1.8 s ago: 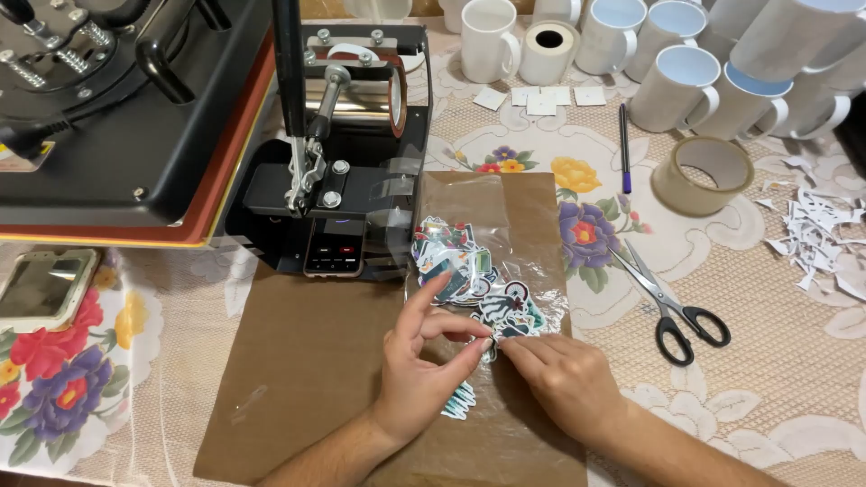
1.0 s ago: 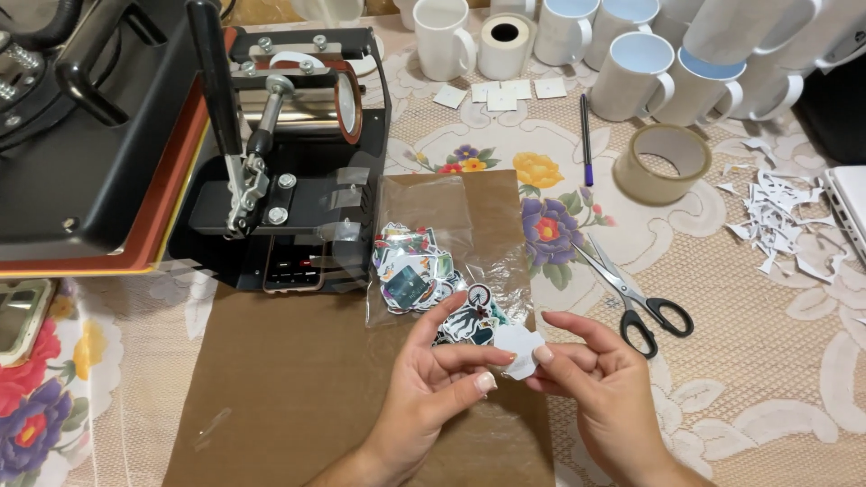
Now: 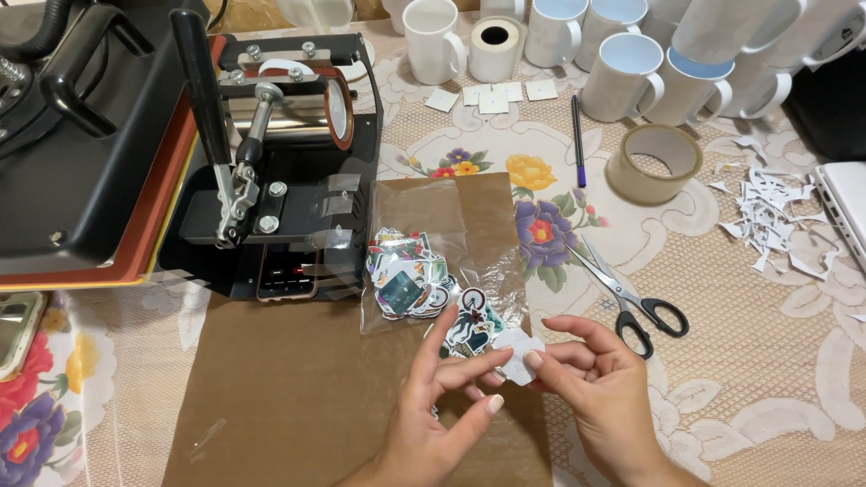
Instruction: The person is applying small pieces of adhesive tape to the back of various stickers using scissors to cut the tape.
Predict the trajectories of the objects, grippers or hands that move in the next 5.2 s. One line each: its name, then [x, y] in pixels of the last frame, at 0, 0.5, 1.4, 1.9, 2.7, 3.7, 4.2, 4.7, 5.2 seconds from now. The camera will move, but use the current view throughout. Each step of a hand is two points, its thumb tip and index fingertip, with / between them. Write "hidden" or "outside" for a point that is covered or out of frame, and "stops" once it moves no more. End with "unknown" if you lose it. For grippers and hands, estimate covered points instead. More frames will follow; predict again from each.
black spade-shaped sticker: [517, 356] [513, 356] [502, 376] [496, 376] [490, 385] [496, 373] [544, 298] [548, 204] [544, 205]
left hand: [497, 399]/[451, 306] [498, 394]/[441, 303] [491, 384]/[460, 345] [488, 386]/[449, 310] [482, 380]/[443, 305] [494, 391]/[436, 306] [489, 385]/[483, 342] [483, 378]/[483, 346] [487, 384]/[487, 345]
right hand: [532, 361]/[543, 326] [531, 362]/[544, 330] [515, 382]/[519, 376] [509, 382]/[513, 384] [507, 389]/[508, 395] [500, 381]/[525, 340] [565, 292]/[562, 276] [551, 197]/[557, 179] [530, 326]/[515, 312]

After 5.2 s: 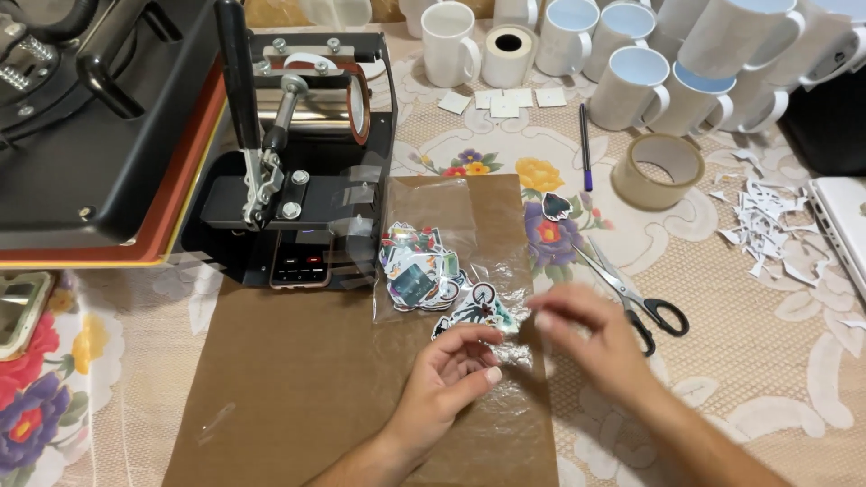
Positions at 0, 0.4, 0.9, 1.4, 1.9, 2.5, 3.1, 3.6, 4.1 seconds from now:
black-handled scissors: [629, 295] [629, 295] [629, 295] [629, 295] [629, 295] [622, 294] [615, 349] [598, 358] [599, 356]
strip of clear tape: hidden [515, 342] [509, 343] [512, 354] [500, 348] [498, 336] [562, 257] [570, 270] [575, 271]
left hand: [498, 374]/[499, 337] [506, 377]/[510, 344] [479, 345]/[481, 336] [498, 359]/[496, 351] [489, 351]/[485, 352] [487, 339]/[483, 332] [544, 274]/[546, 263] [554, 282]/[552, 277] [562, 286]/[560, 281]
right hand: [541, 319]/[525, 307] [522, 347]/[519, 345] [535, 354]/[533, 348] [527, 361]/[523, 356] [515, 365]/[505, 346] [632, 326]/[637, 301] [576, 394]/[583, 357] [557, 410]/[565, 374] [553, 402]/[573, 370]

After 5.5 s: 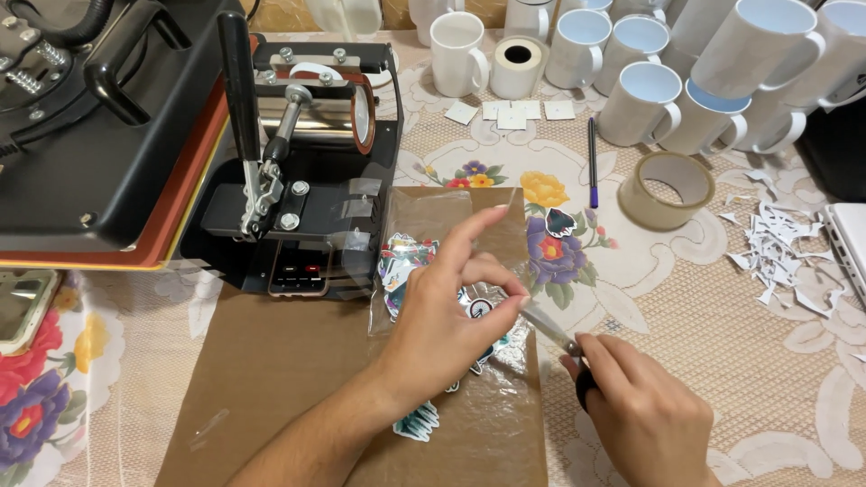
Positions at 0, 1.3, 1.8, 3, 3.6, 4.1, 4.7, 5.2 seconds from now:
black-handled scissors: [571, 349] [629, 323] stops
green skull sticker: hidden hidden [551, 304] [576, 331] [576, 332] [576, 330] [550, 339] [551, 362]
strip of clear tape: [513, 198] [439, 171] hidden hidden hidden hidden [502, 211] [514, 215]
left hand: [523, 298]/[505, 208] [478, 331]/[428, 196] [519, 361]/[518, 256] [542, 345]/[528, 259] [549, 363]/[535, 262] [568, 424]/[523, 258] [564, 378]/[495, 230] [547, 355]/[509, 230]
right hand: [575, 346]/[585, 339] [456, 392]/[455, 394] [578, 315]/[573, 307] [600, 343]/[576, 339] [601, 345]/[587, 342] [595, 331]/[592, 358] [584, 354]/[567, 350] [579, 370]/[560, 357]

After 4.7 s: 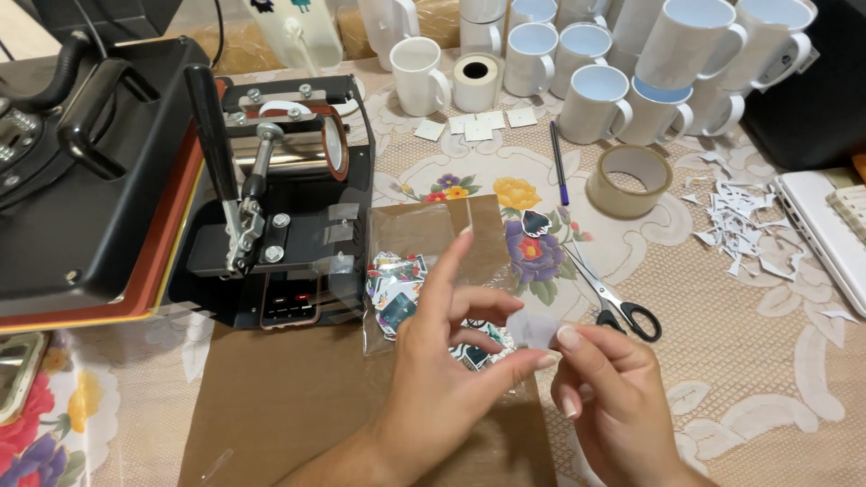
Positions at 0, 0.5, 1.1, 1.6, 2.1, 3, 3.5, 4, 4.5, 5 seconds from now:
green skull sticker: [534, 329] [536, 348] [564, 360] [575, 376] [568, 368] [541, 340] [543, 196] [514, 229] stops
strip of clear tape: [470, 212] [482, 215] [464, 212] [483, 258] [488, 236] [485, 216] [494, 250] [503, 288] [510, 289] [524, 315]
left hand: [546, 359]/[465, 231] [527, 340]/[481, 230] [524, 356]/[463, 234] [540, 365]/[477, 289] [527, 368]/[479, 265] [541, 346]/[482, 232] [477, 302]/[489, 267] [494, 302]/[495, 298] [486, 295]/[497, 277] [501, 320]/[501, 311]
right hand: [568, 338]/[552, 337] [564, 354]/[546, 345] [560, 382]/[571, 356] [573, 377]/[580, 369] [577, 376]/[581, 360] [567, 348]/[567, 289] [543, 210]/[541, 202] [557, 271]/[526, 274] [535, 294]/[540, 298] [553, 314]/[551, 317]

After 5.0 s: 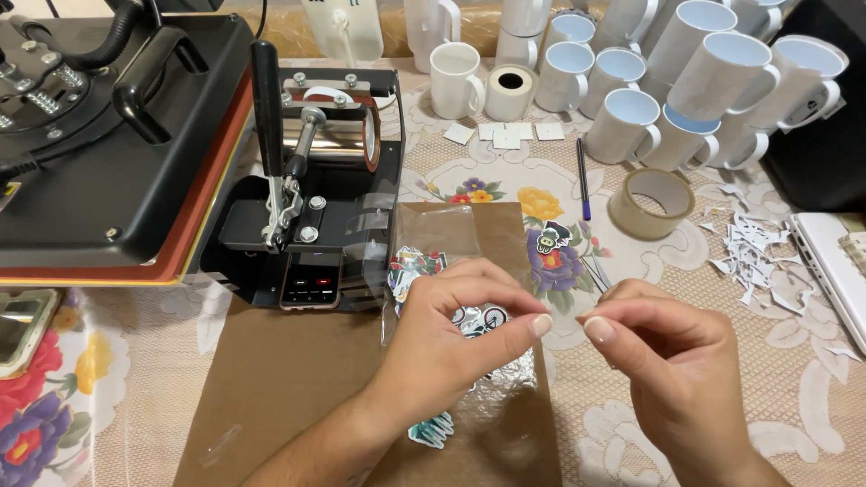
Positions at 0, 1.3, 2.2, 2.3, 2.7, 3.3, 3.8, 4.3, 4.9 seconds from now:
black-handled scissors: [599, 280] [622, 298] [600, 385] [599, 384] [598, 383] [598, 381] [610, 371] [596, 351] [590, 357]
strip of clear tape: [564, 322] [566, 321] [590, 323] [590, 323] [589, 323] [589, 326] [587, 327] hidden hidden
left hand: [547, 324]/[547, 316] [550, 323]/[546, 321] [575, 331]/[577, 325] [575, 331]/[577, 325] [578, 330]/[578, 327] [577, 329]/[582, 321] [577, 329]/[578, 326] [536, 297]/[533, 244] [541, 304]/[524, 223]
right hand: [590, 325]/[587, 328] [619, 331]/[625, 285] [558, 418]/[567, 391] [557, 417]/[565, 390] [558, 416]/[563, 389] [559, 408]/[564, 391] [575, 381]/[584, 362] [613, 352]/[601, 337] [603, 351]/[593, 337]

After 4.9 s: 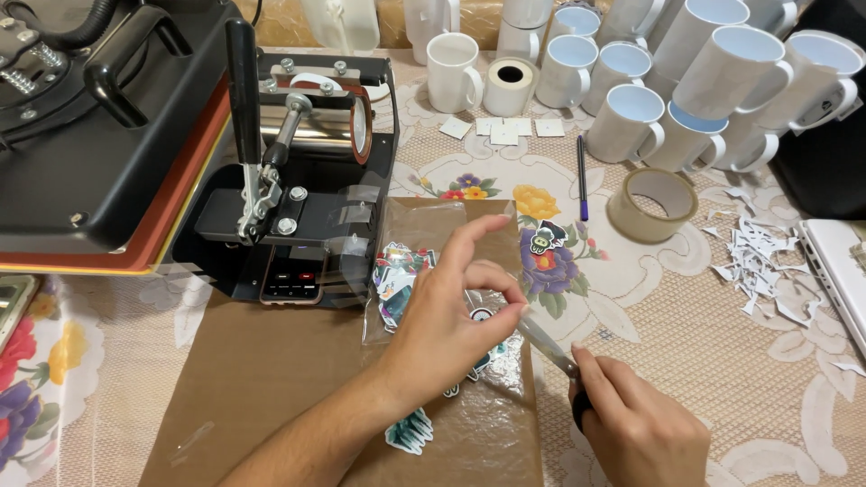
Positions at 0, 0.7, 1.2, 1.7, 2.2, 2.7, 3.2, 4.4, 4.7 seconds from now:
black-handled scissors: [570, 367] [581, 353] stops
teal crystal sticker: [410, 430] [410, 430] [386, 444] [523, 273] [539, 303] [554, 301] [558, 304] [506, 309] [547, 218]
left hand: [523, 307]/[507, 219] [512, 326]/[477, 219] [493, 329]/[448, 210] [492, 318]/[462, 215] [505, 323]/[513, 304] [512, 332]/[524, 292] [539, 341]/[483, 271] [513, 301]/[444, 186] [497, 300]/[496, 260]
right hand: [592, 358]/[581, 343] [473, 426]/[475, 410] [397, 437]/[417, 442] [547, 279]/[547, 242] [578, 301]/[580, 298] [577, 311]/[586, 289] [580, 318]/[599, 305] [528, 309]/[550, 255] [563, 243]/[558, 231]

